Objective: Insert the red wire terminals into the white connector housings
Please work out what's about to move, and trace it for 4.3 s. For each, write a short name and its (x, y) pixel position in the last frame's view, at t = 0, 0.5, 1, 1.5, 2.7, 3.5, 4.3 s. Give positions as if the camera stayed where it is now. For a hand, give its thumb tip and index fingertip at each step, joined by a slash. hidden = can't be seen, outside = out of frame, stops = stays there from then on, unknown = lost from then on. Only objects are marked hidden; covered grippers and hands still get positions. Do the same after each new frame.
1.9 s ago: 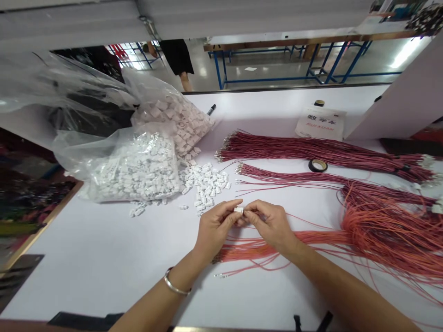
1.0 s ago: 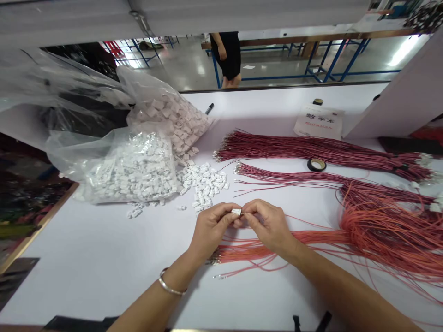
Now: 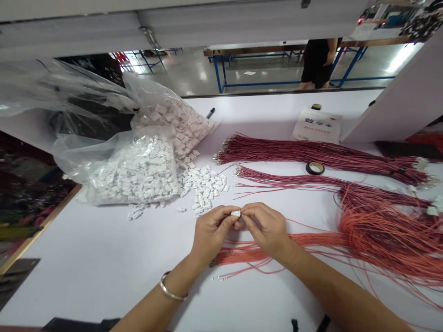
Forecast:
white connector housing: (235, 214) (238, 216) (228, 205) (231, 209) (237, 214) (239, 215) (241, 217)
orange-red wire: (303, 224) (302, 223) (261, 219) (262, 223) (308, 229) stops
dark red wire: hidden hidden (299, 190) (304, 190) (303, 198) stops
left hand: (237, 215)/(241, 213) (240, 218)/(245, 215) (229, 208)/(231, 205) (234, 211)/(235, 207) (240, 217)/(241, 212) (242, 218)/(243, 214) (243, 220)/(245, 217)
right hand: (248, 216)/(242, 218) (249, 217)/(244, 223) (258, 193)/(255, 194) (253, 189)/(252, 191) (254, 214)/(256, 220) stops

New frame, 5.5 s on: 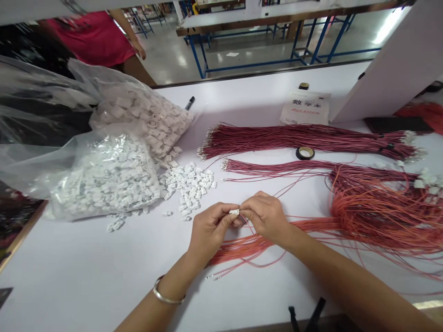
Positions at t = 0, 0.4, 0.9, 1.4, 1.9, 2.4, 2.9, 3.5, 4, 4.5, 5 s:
white connector housing: (234, 212) (230, 206) outside (375, 237) (354, 251) outside outside outside (388, 218) outside hidden
orange-red wire: (299, 217) (305, 218) (324, 204) (310, 202) (308, 203) (379, 170) (360, 175) (365, 171) (338, 189) (342, 163) hidden
dark red wire: (291, 186) (295, 189) (290, 198) (324, 181) (329, 179) (381, 167) (363, 170) (368, 167) (344, 180) (343, 160) hidden
left hand: (235, 214)/(239, 210) (231, 213)/(229, 198) (244, 223)/(254, 223) (304, 175)/(299, 177) (308, 174)/(309, 175) (317, 152)/(323, 149) (317, 146)/(325, 137) (313, 140)/(313, 146) (327, 126)/(333, 111) (292, 168)/(292, 159) (250, 169)/(252, 169)
right hand: (242, 208)/(241, 215) (237, 215)/(239, 205) (409, 163)/(387, 174) (361, 238)/(344, 238) (347, 251)/(331, 245) outside/(441, 210) (428, 212)/(420, 231) outside (375, 223)/(387, 241) outside (442, 187)/(433, 181)

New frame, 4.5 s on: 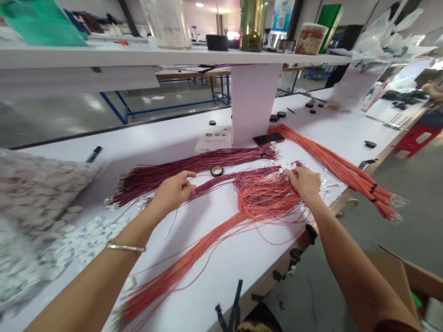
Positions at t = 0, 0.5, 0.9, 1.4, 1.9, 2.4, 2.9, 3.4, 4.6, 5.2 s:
white connector housing: hidden hidden hidden (122, 286) (106, 271) (89, 255) (103, 255) (102, 258) (102, 261) (104, 262)
orange-red wire: hidden hidden hidden hidden hidden (175, 291) (169, 291) (172, 289) (181, 241) (179, 240)
left hand: (195, 187)/(197, 180) (159, 201)/(165, 200) (127, 229)/(138, 218) (95, 290)/(112, 281) (122, 288)/(122, 288) (90, 254)/(92, 249) (106, 255)/(111, 248) (106, 256)/(112, 250) (108, 257)/(113, 256) (110, 259)/(117, 257)
right hand: (288, 170)/(294, 176) (265, 171)/(265, 169) (162, 214)/(161, 215) (158, 262)/(160, 261) (148, 273)/(148, 279) (124, 253)/(122, 259) (127, 253)/(125, 258) (131, 252)/(133, 258) (132, 253)/(138, 265) (133, 254)/(137, 266)

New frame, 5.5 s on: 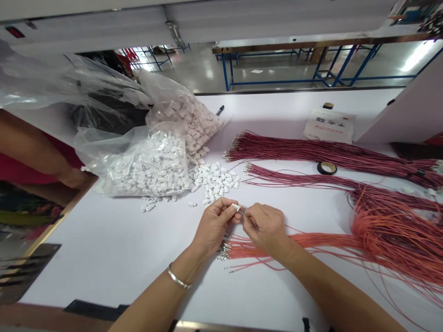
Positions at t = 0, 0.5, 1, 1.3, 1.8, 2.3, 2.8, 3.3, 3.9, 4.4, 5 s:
white connector housing: (236, 207) (238, 209) (238, 209) (238, 206) (238, 207) (235, 202) (235, 203) (237, 204) (244, 203) (249, 196) (250, 198)
orange-red wire: (293, 229) (292, 229) (292, 228) (292, 227) (293, 229) (279, 221) (279, 220) (273, 238) (259, 215) (259, 207) (259, 207)
dark red wire: hidden hidden hidden hidden hidden (314, 188) (317, 188) (311, 202) (318, 200) stops
left hand: (240, 207)/(237, 206) (242, 208)/(240, 209) (243, 208)/(240, 208) (242, 206)/(239, 207) (241, 208)/(238, 206) (238, 203)/(236, 201) (239, 202)/(237, 201) (241, 205)/(238, 203) (249, 204)/(245, 202) (254, 197)/(250, 194) (255, 199)/(251, 196)
right hand: (250, 213)/(251, 226) (248, 214)/(248, 224) (246, 212)/(244, 220) (247, 212)/(246, 218) (247, 212)/(245, 218) (269, 184)/(267, 187) (267, 187)/(267, 189) (252, 208)/(249, 212) (264, 211)/(260, 212) (264, 204)/(264, 210) (263, 204)/(265, 210)

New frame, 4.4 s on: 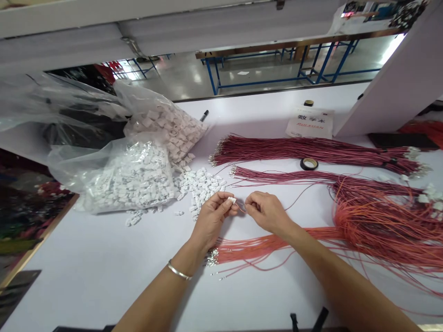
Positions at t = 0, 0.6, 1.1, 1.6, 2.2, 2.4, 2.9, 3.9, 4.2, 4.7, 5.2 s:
white connector housing: (232, 199) (233, 201) (234, 201) (237, 203) (236, 202) (237, 203) (236, 202) (237, 201) (228, 198) (430, 201) hidden
orange-red wire: (242, 209) (242, 209) hidden hidden hidden hidden hidden hidden (242, 202) (308, 194) hidden
dark red wire: (299, 196) (298, 196) (297, 197) (297, 197) (296, 196) (296, 196) (296, 195) (295, 195) (299, 189) (308, 190) hidden
left hand: (236, 200)/(233, 197) (237, 201)/(234, 199) (238, 201)/(234, 200) (241, 203)/(237, 203) (241, 201)/(237, 201) (242, 203)/(238, 202) (240, 202)/(237, 201) (239, 201)/(237, 200) (230, 198)/(229, 196) (215, 195)/(215, 191) (204, 196)/(209, 193)
right hand: (249, 206)/(249, 211) (247, 205)/(249, 211) (245, 205)/(248, 212) (246, 206)/(247, 213) (246, 204)/(246, 211) (245, 204)/(245, 213) (246, 203)/(245, 210) (246, 201)/(244, 205) (254, 200)/(252, 201) (429, 205)/(430, 211) unknown

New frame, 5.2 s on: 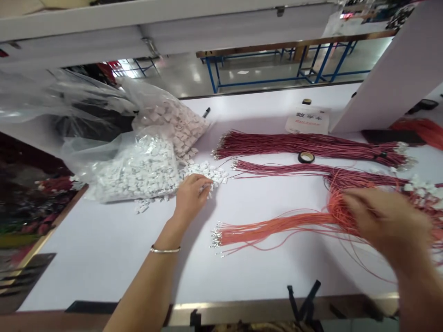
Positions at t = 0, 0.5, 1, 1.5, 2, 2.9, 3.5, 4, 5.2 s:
white connector housing: hidden hidden hidden hidden (219, 191) (230, 194) (234, 195) (236, 197) (237, 199)
orange-red wire: hidden (279, 214) (231, 214) (292, 199) (292, 192) (289, 189) stops
left hand: (208, 185)/(212, 184) (215, 187)/(216, 185) (206, 182)/(209, 179) (219, 186)/(224, 183) (222, 193)/(222, 190) (233, 194)/(234, 189) (236, 195)/(236, 191) (237, 196)/(236, 195) (240, 198)/(239, 198)

